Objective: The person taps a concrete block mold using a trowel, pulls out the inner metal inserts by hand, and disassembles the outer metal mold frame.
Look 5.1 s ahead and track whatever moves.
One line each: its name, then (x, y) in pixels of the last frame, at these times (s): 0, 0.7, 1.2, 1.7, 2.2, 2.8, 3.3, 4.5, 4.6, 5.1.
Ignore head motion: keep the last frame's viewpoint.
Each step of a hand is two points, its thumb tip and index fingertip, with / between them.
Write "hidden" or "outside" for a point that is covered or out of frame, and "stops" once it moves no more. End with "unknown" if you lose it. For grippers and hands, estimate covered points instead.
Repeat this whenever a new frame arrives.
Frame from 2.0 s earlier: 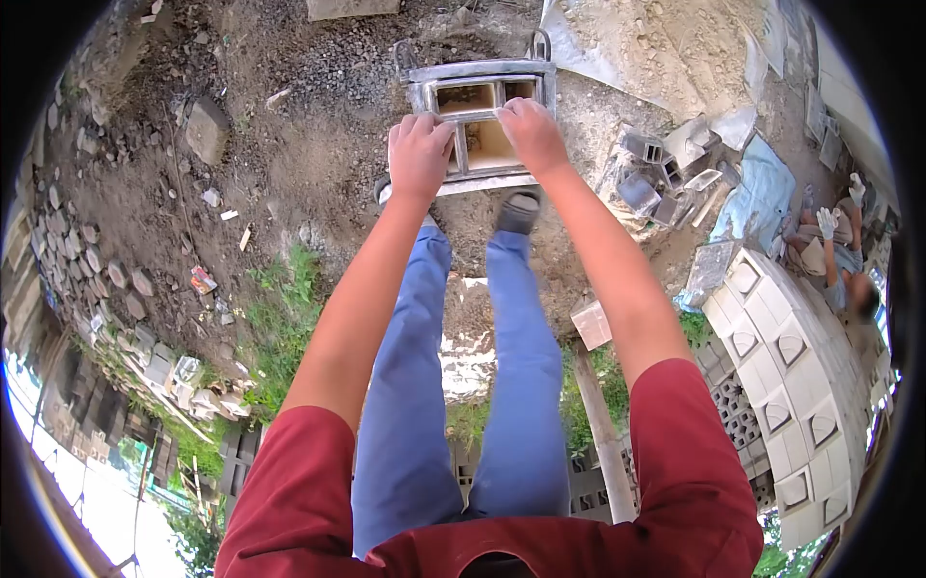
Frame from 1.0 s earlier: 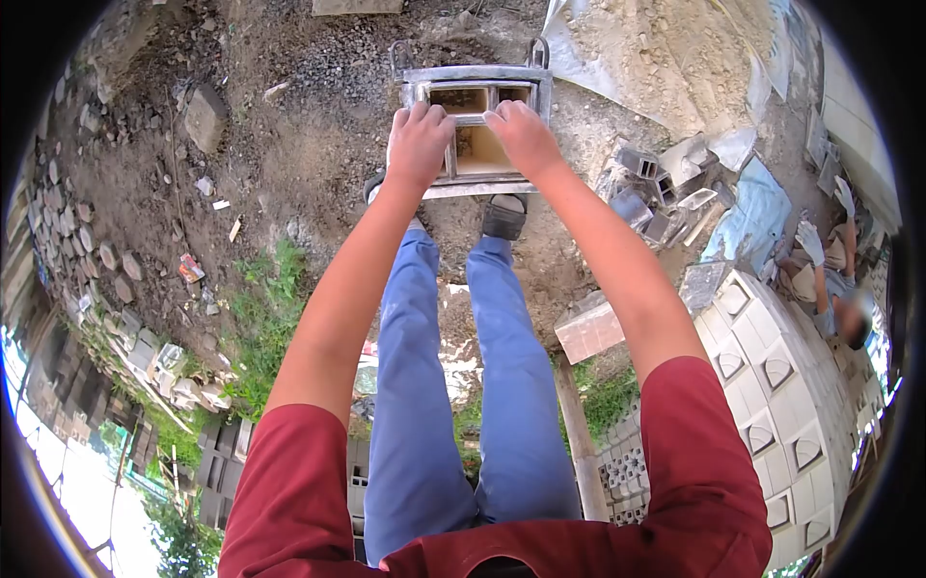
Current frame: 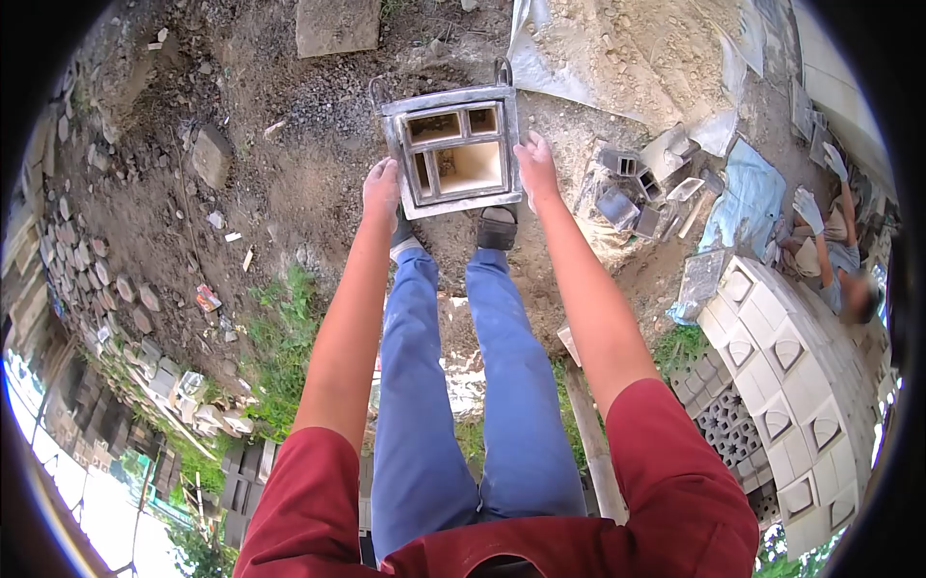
left hand: (391, 160)/(394, 156) (385, 150)/(392, 150) (362, 100)/(372, 105) (373, 89)/(383, 93) (358, 85)/(377, 93) (346, 89)/(380, 90) (344, 87)/(379, 89) (363, 75)/(386, 84) stops
right hand: (514, 145)/(530, 132) (521, 127)/(520, 126) (536, 66)/(531, 75) (498, 57)/(490, 68) (503, 54)/(490, 65) (507, 51)/(491, 64) (500, 52)/(503, 69) (576, 82)/(573, 87) (583, 90)/(583, 97) (591, 132)/(598, 127)

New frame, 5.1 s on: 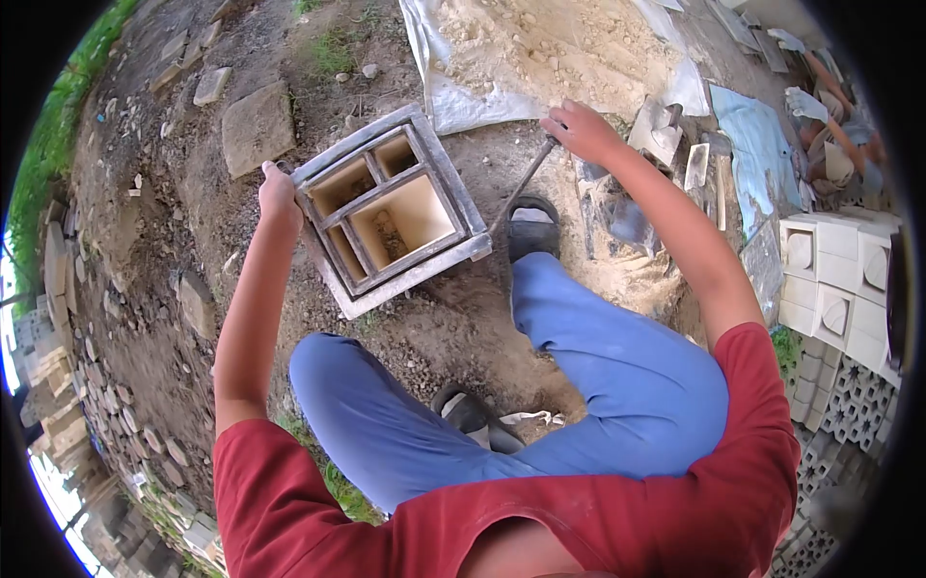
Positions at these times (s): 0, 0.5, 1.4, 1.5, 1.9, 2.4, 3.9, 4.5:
left hand: (266, 163)/(293, 171) (263, 162)/(290, 156) (262, 165)/(280, 158) (268, 170)/(282, 158) (294, 162)/(290, 163) (276, 155)/(278, 158) (253, 196)/(261, 193) (261, 239)/(267, 237)
right hand: (544, 123)/(553, 120) (450, 115)/(455, 111) (377, 114)/(388, 118) (377, 113)/(388, 118) (375, 119)/(387, 121) (374, 130)/(386, 128) (375, 127)/(391, 127) (383, 117)/(390, 121)

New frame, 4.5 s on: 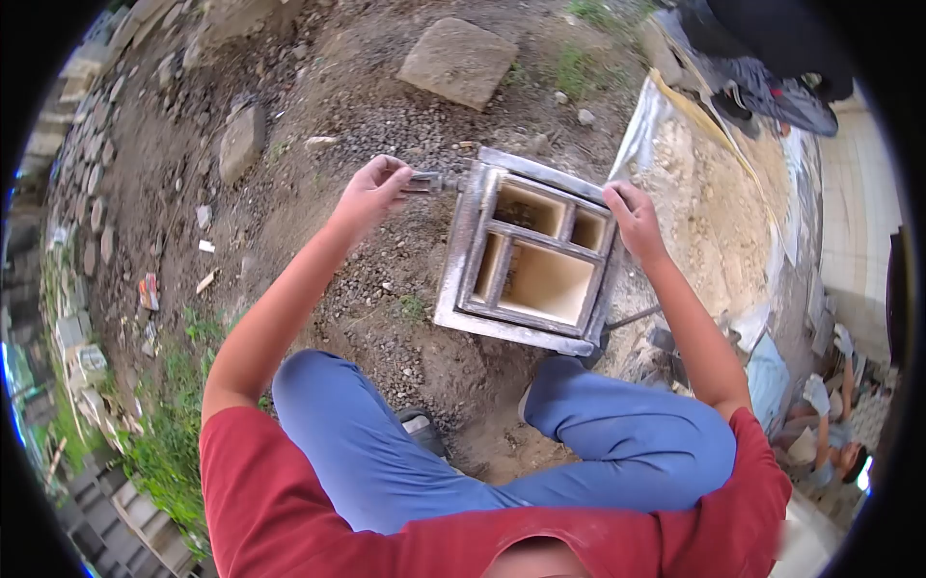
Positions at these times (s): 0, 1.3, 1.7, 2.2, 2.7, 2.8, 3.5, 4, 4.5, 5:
L-shaped metal mold frame half: (590, 191) (590, 191) (590, 191) (598, 190) (603, 191) (603, 192) (618, 186) (643, 176) (694, 181) (768, 206)
left hand: (408, 168)/(409, 170) (563, 181)/(539, 173) (551, 175)/(528, 167) (527, 159)/(513, 168) (534, 160)/(519, 168) (535, 160)/(520, 167) (553, 149)/(536, 157) (589, 131)/(575, 137) (651, 148)/(647, 135) (738, 151)/(732, 131)
right hand: (607, 191)/(603, 196) (612, 373)/(616, 369) (601, 374)/(600, 373) (611, 295)/(604, 295) (612, 295)/(604, 301) (613, 295)/(605, 304) (628, 284)/(618, 291) (653, 265)/(644, 271) (683, 259)/(683, 257) (768, 286)/(764, 274)

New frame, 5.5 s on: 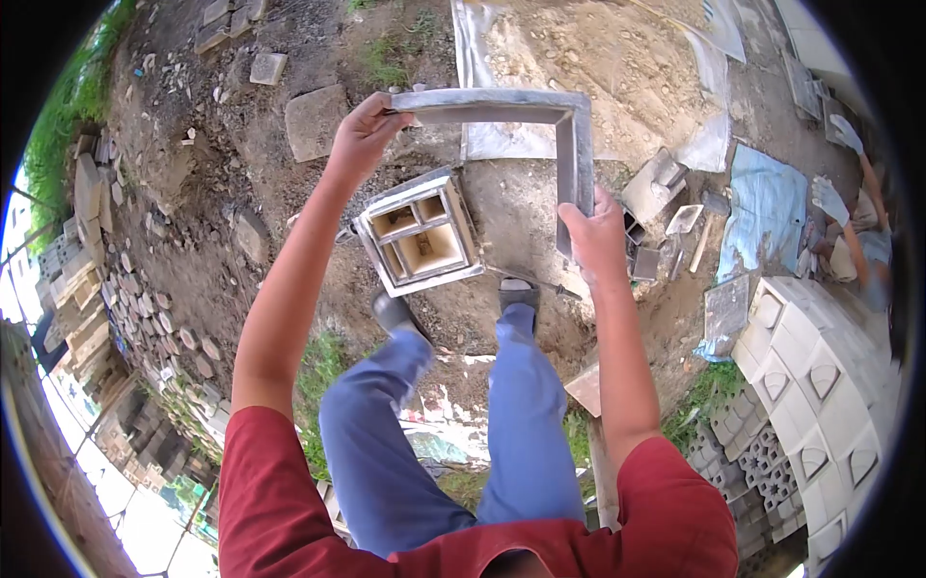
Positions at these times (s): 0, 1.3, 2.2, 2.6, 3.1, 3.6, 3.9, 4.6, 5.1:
L-shaped metal mold frame half: (564, 108) (503, 146) (698, 319) (700, 324) (690, 319) stops
left hand: (405, 116)/(408, 108) (374, 131)/(380, 128) (692, 284)/(694, 264) (683, 302)/(688, 292) (669, 315)/(670, 306) (425, 235)/(433, 229) (321, 229)/(324, 219) (358, 234)/(361, 213) (362, 230)/(359, 231)
right hand: (561, 204)/(560, 192) (519, 225)/(544, 213) (677, 357)/(677, 359) (682, 354)/(685, 356) (674, 343)/(686, 338) (533, 287)/(535, 272) (495, 300)/(503, 285) (474, 276)/(492, 254) (470, 272)/(493, 252)

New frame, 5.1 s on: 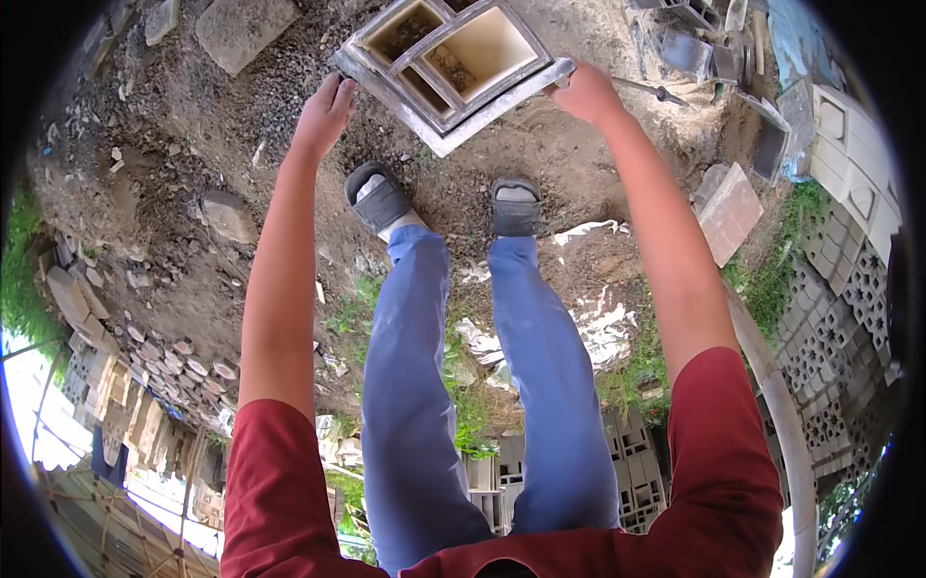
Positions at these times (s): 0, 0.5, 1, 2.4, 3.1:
L-shaped metal mold frame half with locking rod: (443, 146) (446, 160) (448, 236) (683, 298) (786, 231)
left hand: (353, 84)/(349, 93) (353, 97)/(346, 110) (357, 181)/(355, 189) (633, 228)/(631, 212) (786, 177)/(762, 144)
right hand: (544, 90)/(560, 58) (548, 100)/(551, 76) (541, 168)/(540, 147) (764, 274)/(772, 251) (798, 229)/(789, 233)

